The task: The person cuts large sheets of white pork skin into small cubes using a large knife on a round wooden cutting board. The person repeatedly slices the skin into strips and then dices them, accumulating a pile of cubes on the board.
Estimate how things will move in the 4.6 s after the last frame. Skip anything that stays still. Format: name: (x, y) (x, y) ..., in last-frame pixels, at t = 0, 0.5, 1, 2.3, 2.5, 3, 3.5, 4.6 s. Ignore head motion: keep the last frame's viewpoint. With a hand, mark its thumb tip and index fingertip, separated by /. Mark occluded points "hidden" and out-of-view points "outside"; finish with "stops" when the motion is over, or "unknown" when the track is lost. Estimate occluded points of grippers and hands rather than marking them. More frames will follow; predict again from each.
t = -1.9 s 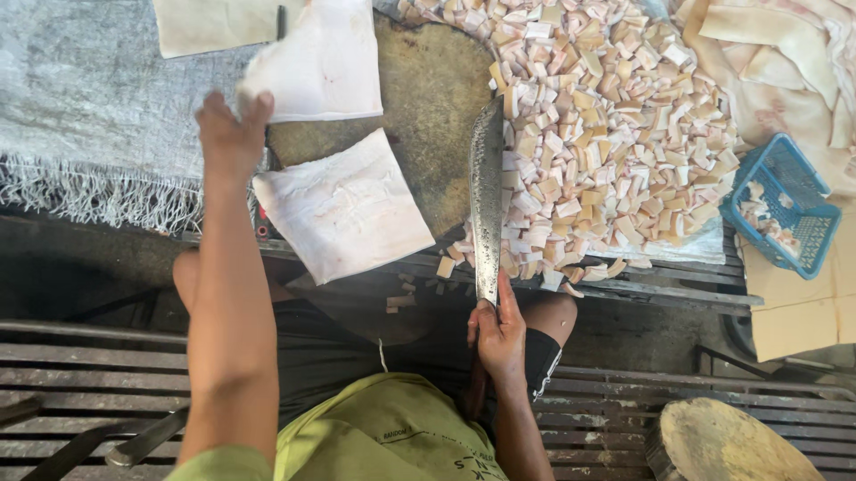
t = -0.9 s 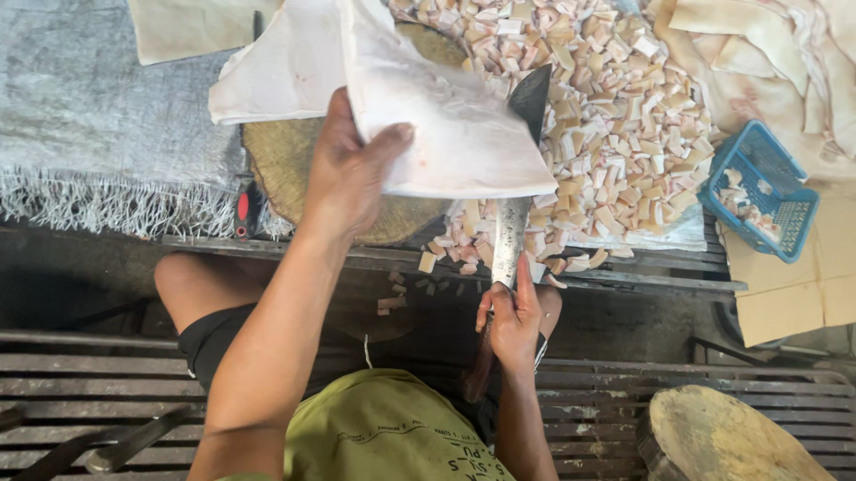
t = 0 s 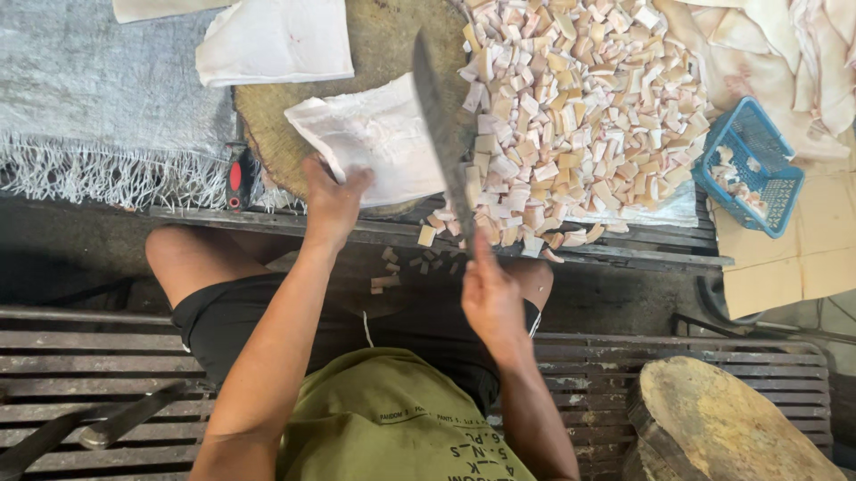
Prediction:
large machete-style knife: (448, 154) (437, 175) (397, 128) (596, 144) (456, 185) (571, 138) (484, 153) (487, 200)
square sheet of white pork skin: (374, 140) (374, 148) (347, 137) (360, 184) (363, 183) (342, 193) (341, 172) (333, 178)
wide strip of pork skin: hidden hidden hidden hidden hidden (415, 171) (415, 171) (379, 11)
left hand: (366, 170)/(337, 151) (371, 178)/(341, 154) (366, 180)/(335, 157) (372, 237)/(350, 199) (369, 237)/(347, 199) (356, 238)/(339, 198) (329, 201)/(299, 148) outside
right hand: (477, 271)/(489, 228) (466, 285)/(473, 241) (444, 237)/(445, 197) (516, 276)/(558, 254) (460, 265)/(469, 226) (511, 265)/(556, 236) (478, 255)/(501, 211) (478, 283)/(499, 247)

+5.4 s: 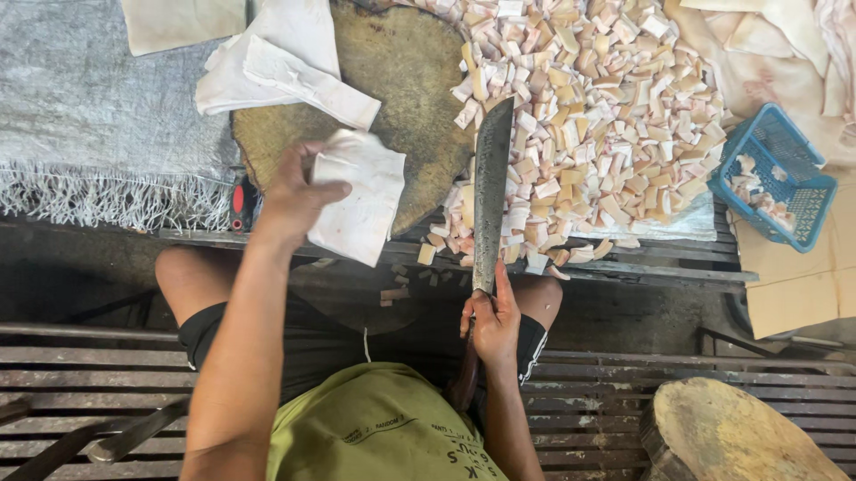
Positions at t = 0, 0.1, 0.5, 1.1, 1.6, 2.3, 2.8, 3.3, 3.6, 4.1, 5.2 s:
large machete-style knife: (490, 214) (496, 212) (498, 188) (440, 153) (440, 161) (464, 158) (447, 165) (537, 168) (535, 185) (516, 195) (477, 118)
square sheet of white pork skin: (357, 195) (365, 181) (398, 163) (394, 167) (393, 167) (385, 173) (377, 175) (356, 169) (356, 169) (356, 169) (406, 159)
narrow strip of pork skin: hidden hidden hidden hidden hidden (437, 156) (437, 156) (450, 162) (441, 164) (325, 66) (307, 68)
left hand: (351, 186)/(328, 146) (356, 183)/(346, 136) (402, 148)/(394, 120) (381, 148)/(379, 114) (382, 149)/(381, 121) (393, 157)/(384, 131) (387, 161)/(380, 130) (433, 153)/(450, 146) (426, 169)/(441, 145) (322, 109)/(284, 65) (391, 156)/(378, 130)
right hand: (479, 296)/(502, 260) (485, 295)/(507, 260) (487, 289)/(509, 253) (461, 251)/(470, 207) (465, 255)/(476, 209) (476, 253)/(489, 208) (466, 251)/(478, 209) (509, 267)/(539, 227) (512, 277)/(541, 238) (498, 285)/(522, 247) (500, 244)/(518, 198)

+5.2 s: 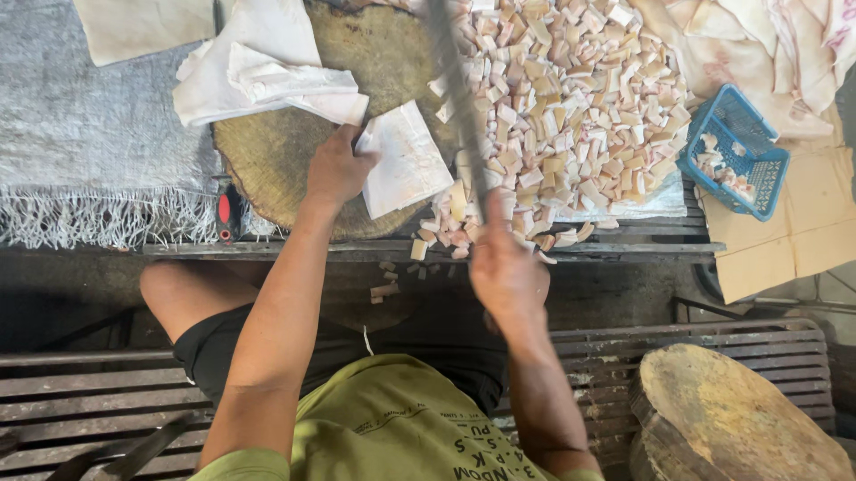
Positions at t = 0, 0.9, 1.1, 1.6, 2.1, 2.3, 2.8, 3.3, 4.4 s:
large machete-style knife: (461, 114) (429, 160) (422, 149) (414, 160) (509, 155) (533, 171) (502, 186) (473, 178) (424, 160)
square sheet of white pork skin: (403, 160) (393, 167) (392, 168) (382, 178) (349, 179) (349, 179) (349, 179) (398, 146) (398, 159)
short strip of pork skin: hidden hidden hidden (431, 163) (432, 167) (425, 169) (300, 92) (282, 75) (282, 75)
left hand: (376, 154)/(360, 130) (389, 148)/(383, 137) (383, 152)/(369, 126) (380, 155)/(368, 127) (411, 146)/(432, 127) (406, 161)/(411, 148) (281, 90)/(254, 34) (387, 186)/(363, 136) (397, 173)/(366, 112)
right hand: (491, 235)/(506, 189) (458, 242)/(459, 203) (453, 246)/(461, 207) (451, 253)/(458, 207) (495, 260)/(516, 217) (512, 264)/(537, 227) (491, 274)/(513, 238) (473, 275)/(491, 236) (463, 248)/(468, 204)

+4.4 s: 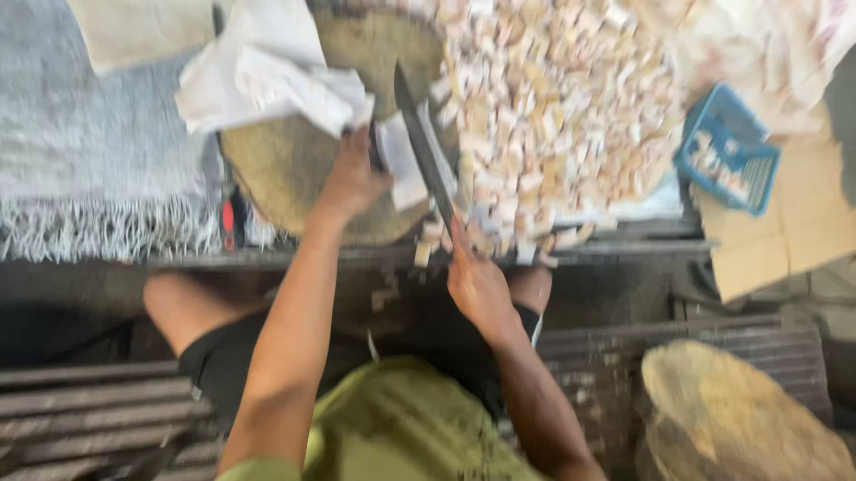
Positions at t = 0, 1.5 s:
large machete-style knife: (425, 160) (502, 182)
square sheet of white pork skin: (404, 160) (373, 121)
left hand: (398, 173)/(367, 114) (368, 124)/(376, 87)
right hand: (465, 247)/(470, 203) (493, 270)/(509, 234)

